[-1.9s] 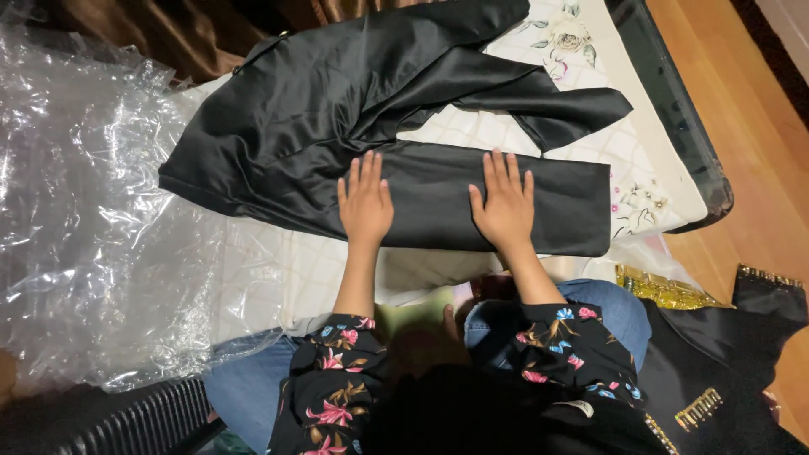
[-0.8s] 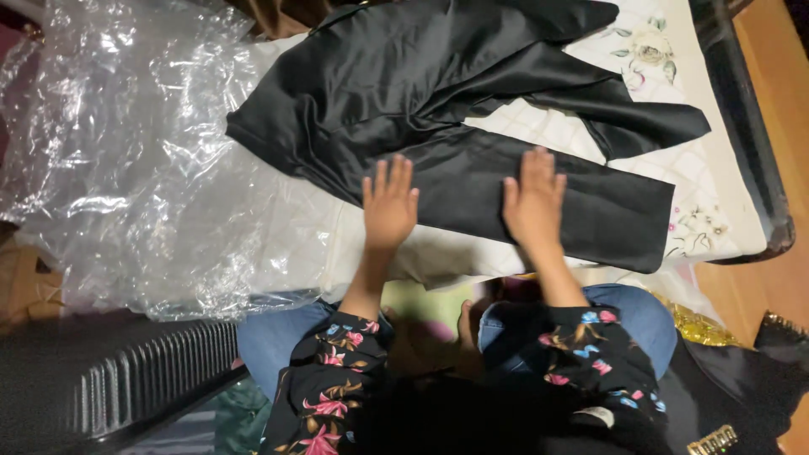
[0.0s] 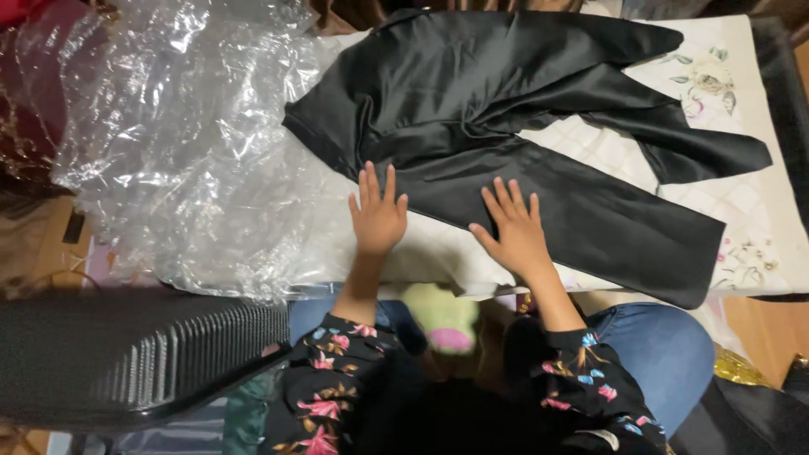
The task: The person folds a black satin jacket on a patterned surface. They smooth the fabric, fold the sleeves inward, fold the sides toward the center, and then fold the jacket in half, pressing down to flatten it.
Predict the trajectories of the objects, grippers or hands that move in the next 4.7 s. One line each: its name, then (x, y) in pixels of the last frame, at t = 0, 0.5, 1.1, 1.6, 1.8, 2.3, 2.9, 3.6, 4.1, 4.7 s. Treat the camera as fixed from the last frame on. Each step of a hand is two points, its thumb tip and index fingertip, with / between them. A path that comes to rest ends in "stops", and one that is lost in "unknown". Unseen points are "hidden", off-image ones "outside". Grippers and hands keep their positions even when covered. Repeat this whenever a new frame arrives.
left hand: (405, 199)/(391, 169) (357, 200)/(338, 170) (369, 184)/(383, 171) (412, 221)/(422, 206) (414, 198)/(434, 163) (441, 217)/(399, 168) (447, 213)/(418, 174) (445, 218)/(415, 175) (444, 206)/(394, 173) (431, 201)/(422, 170)
right hand: (472, 228)/(485, 191) (442, 223)/(444, 220) (470, 243)/(463, 220) (478, 261)/(490, 250) (439, 197)/(427, 181) (487, 190)/(501, 159) (475, 204)/(479, 168) (432, 196)/(419, 169) (487, 173)/(502, 141) (473, 214)/(475, 178)

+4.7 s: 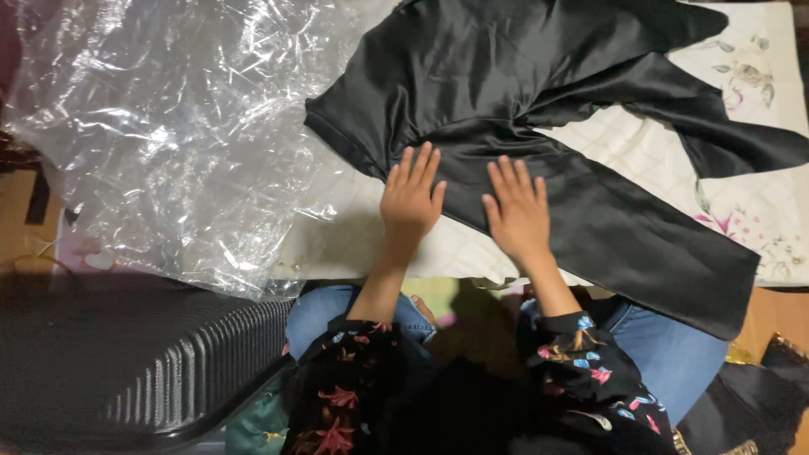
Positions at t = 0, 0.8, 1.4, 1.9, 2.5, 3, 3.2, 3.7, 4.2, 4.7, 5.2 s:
black satin jacket: (518, 118) (518, 118) (518, 118) (518, 118) (518, 118) (500, 125) (498, 123) (495, 120) (477, 118) stops
left hand: (444, 184)/(438, 151) (468, 208)/(459, 165) (452, 200)/(444, 166) (461, 200)/(472, 178) (514, 146)/(521, 128) (490, 152)/(483, 131) (493, 170)/(503, 145) (518, 129)/(506, 117) (507, 170)/(516, 136) (571, 204)/(591, 176) (535, 193)/(540, 159)
right hand: (486, 199)/(491, 163) (532, 185)/(545, 152) (471, 217)/(465, 184) (461, 240)/(464, 205) (527, 181)/(530, 174) (542, 163)/(556, 163) (536, 172)/(553, 176) (567, 166)/(579, 161) (535, 187)/(553, 156) (548, 210)/(562, 181) (629, 222)/(655, 194)

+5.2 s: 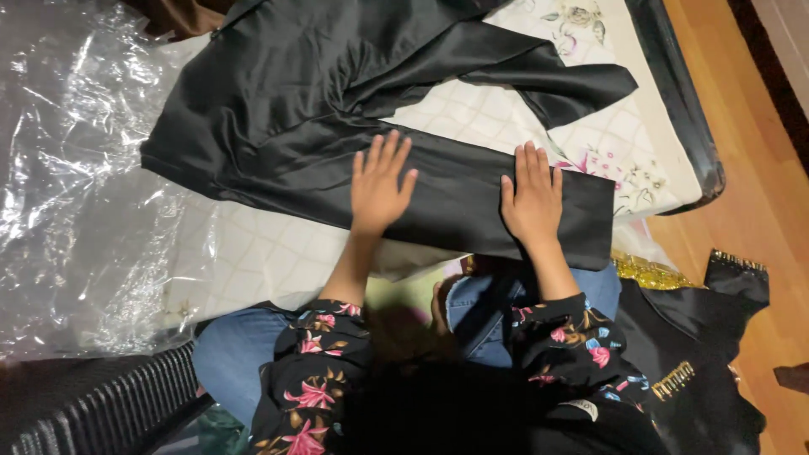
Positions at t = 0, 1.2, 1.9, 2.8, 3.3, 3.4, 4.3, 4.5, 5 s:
left hand: (413, 175)/(408, 141) (511, 198)/(522, 168) (438, 187)/(436, 155) (312, 198)/(292, 177) (357, 192)/(345, 164) (359, 192)/(345, 164) (297, 210)/(291, 191) (300, 205)/(292, 181) (309, 206)/(279, 184)
right hand: (503, 179)/(519, 147) (518, 186)/(533, 157) (459, 181)/(459, 151) (436, 185)/(443, 155) (358, 180)/(349, 153) (357, 175)/(350, 146) (355, 167)/(353, 129) (303, 189)/(283, 172) (317, 179)/(303, 151)

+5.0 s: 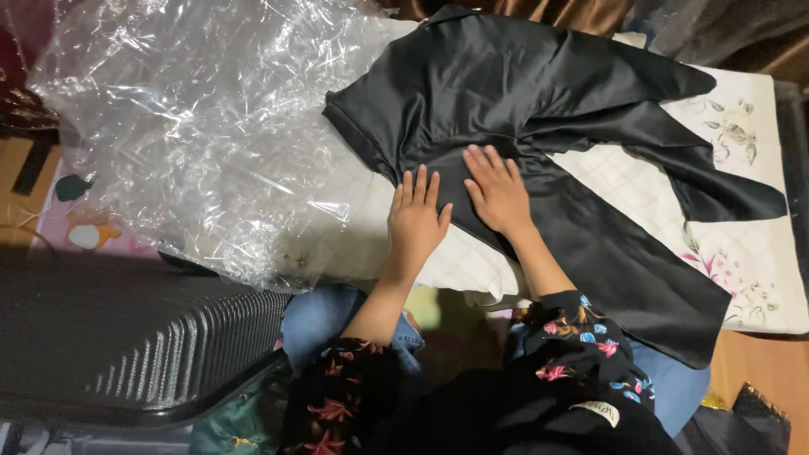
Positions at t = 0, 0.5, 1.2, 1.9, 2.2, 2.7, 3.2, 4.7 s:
black satin jacket: (518, 139) (518, 139) (518, 139) (517, 135) (538, 136) (533, 145) (531, 142) (515, 104)
left hand: (451, 202)/(435, 172) (451, 208)/(446, 181) (452, 206)/(430, 168) (491, 251)/(495, 234) (546, 310)/(540, 312) (529, 270)/(518, 266) (509, 252)/(498, 242) (433, 117)/(405, 122)
right hand: (468, 182)/(465, 153) (456, 194)/(466, 156) (541, 205)/(548, 178) (598, 236)/(618, 239) (592, 264)/(596, 268) (544, 233)/(547, 236) (528, 211)/(510, 219) (608, 90)/(606, 101)

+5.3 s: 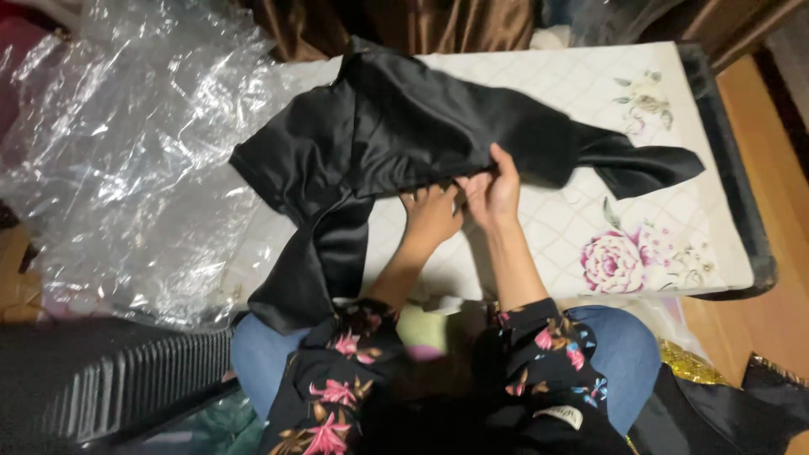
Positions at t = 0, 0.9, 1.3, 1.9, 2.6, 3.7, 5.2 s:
black satin jacket: (411, 145) (404, 164) (402, 159) (399, 160) (404, 153) (419, 159) (425, 171)
left hand: (461, 212)/(456, 189) (453, 199)/(457, 198) (433, 196)/(439, 190) (473, 205)/(459, 194) (493, 227)/(520, 231) (411, 209)/(394, 197) (493, 216)/(491, 185)
right hand: (493, 146)/(479, 135) (484, 219)/(484, 215) (558, 168)/(527, 166) (573, 138)/(522, 146) (563, 124)/(566, 143) (588, 197)/(602, 189) (582, 165)/(606, 147)

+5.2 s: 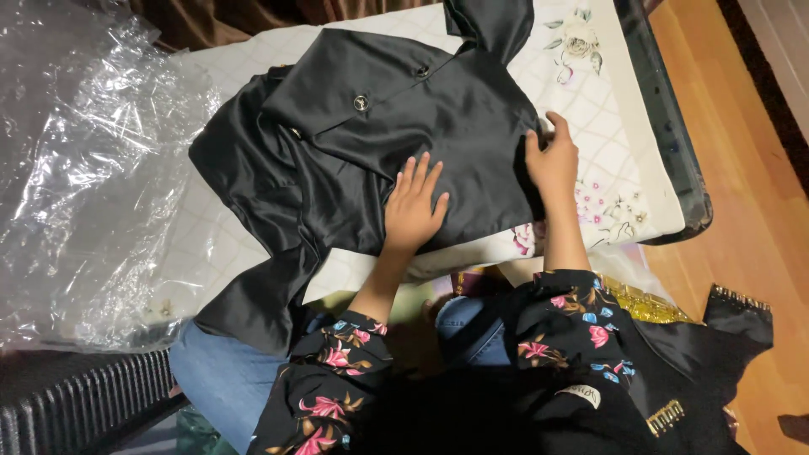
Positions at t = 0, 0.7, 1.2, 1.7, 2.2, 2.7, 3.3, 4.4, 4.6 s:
black satin jacket: (373, 158) (345, 164) (341, 157) (346, 160) (340, 160) (362, 146) (368, 138) (370, 157) (374, 158)
left hand: (445, 197)/(439, 165) (450, 130)/(428, 94) (436, 95)/(423, 93) (468, 41)/(455, 53) (434, 65)/(424, 59) (486, 39)/outside (440, 212)/(472, 190) (489, 250)/(484, 233) (440, 230)/(440, 195)
right hand: (528, 135)/(548, 114) (446, 191)/(442, 172) (456, 161)/(460, 137) (505, 171)/(492, 152) (500, 170)/(491, 166) (525, 155)/(520, 132) (520, 157)/(516, 164) (446, 158)/(448, 121) (448, 166)/(447, 136)

